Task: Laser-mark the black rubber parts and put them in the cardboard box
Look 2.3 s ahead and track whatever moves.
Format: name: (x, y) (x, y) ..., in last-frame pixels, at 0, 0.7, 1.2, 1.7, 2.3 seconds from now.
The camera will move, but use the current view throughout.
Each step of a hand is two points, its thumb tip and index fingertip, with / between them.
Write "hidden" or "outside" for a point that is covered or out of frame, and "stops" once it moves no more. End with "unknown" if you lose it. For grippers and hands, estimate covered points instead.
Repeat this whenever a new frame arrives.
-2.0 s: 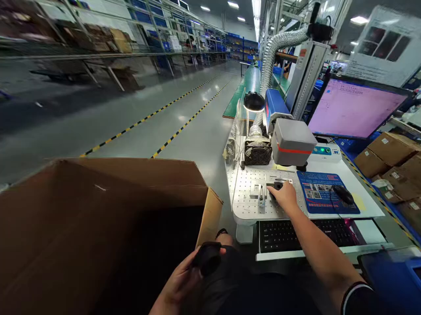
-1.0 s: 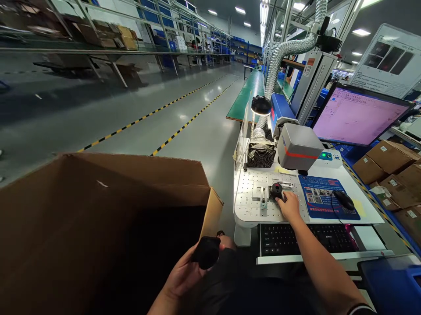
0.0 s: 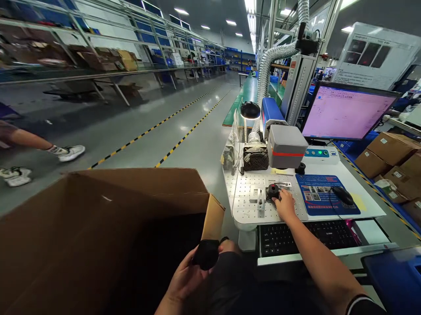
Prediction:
right hand: (274, 198)/(275, 194) (303, 252)/(296, 239) (300, 238)/(296, 226) (274, 199)/(280, 189) (269, 193)/(275, 186)

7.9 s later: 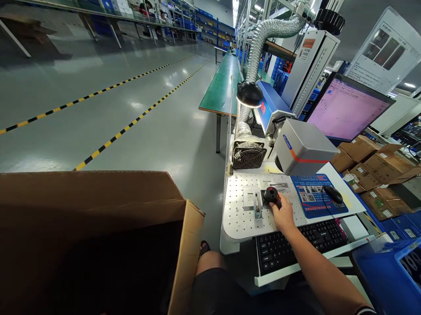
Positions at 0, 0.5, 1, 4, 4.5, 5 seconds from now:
black rubber part: (271, 196) (277, 198) (277, 198) outside outside hidden
right hand: (272, 203)/(274, 193) (290, 212)/(294, 202) (310, 259)/(307, 248) outside outside outside

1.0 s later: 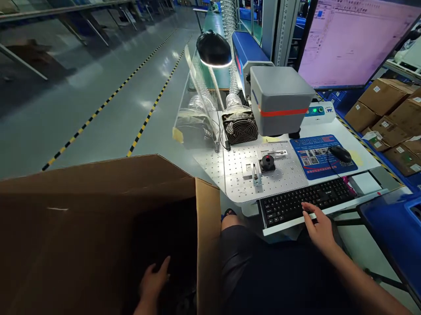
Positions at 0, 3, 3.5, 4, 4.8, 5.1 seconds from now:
black rubber part: (267, 163) outside outside hidden hidden hidden
black rubber part: hidden hidden hidden (321, 230) (291, 204) (272, 171)
black rubber part: hidden hidden hidden (306, 221) (231, 236) (194, 241)
right hand: (305, 213)/(304, 204) outside outside outside (290, 212)/(286, 195) (269, 171)/(275, 167)

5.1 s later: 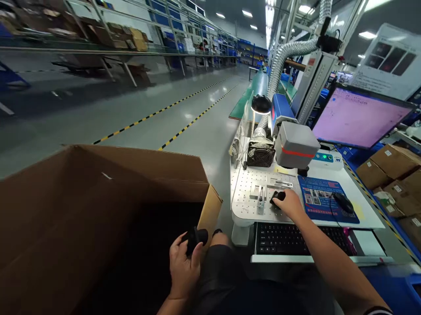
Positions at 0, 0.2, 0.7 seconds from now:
left hand: (201, 241)/(198, 238) (199, 240)/(196, 237) (190, 236)/(191, 235)
right hand: (275, 197)/(281, 195) (269, 190)/(279, 190) (273, 197)/(276, 186)

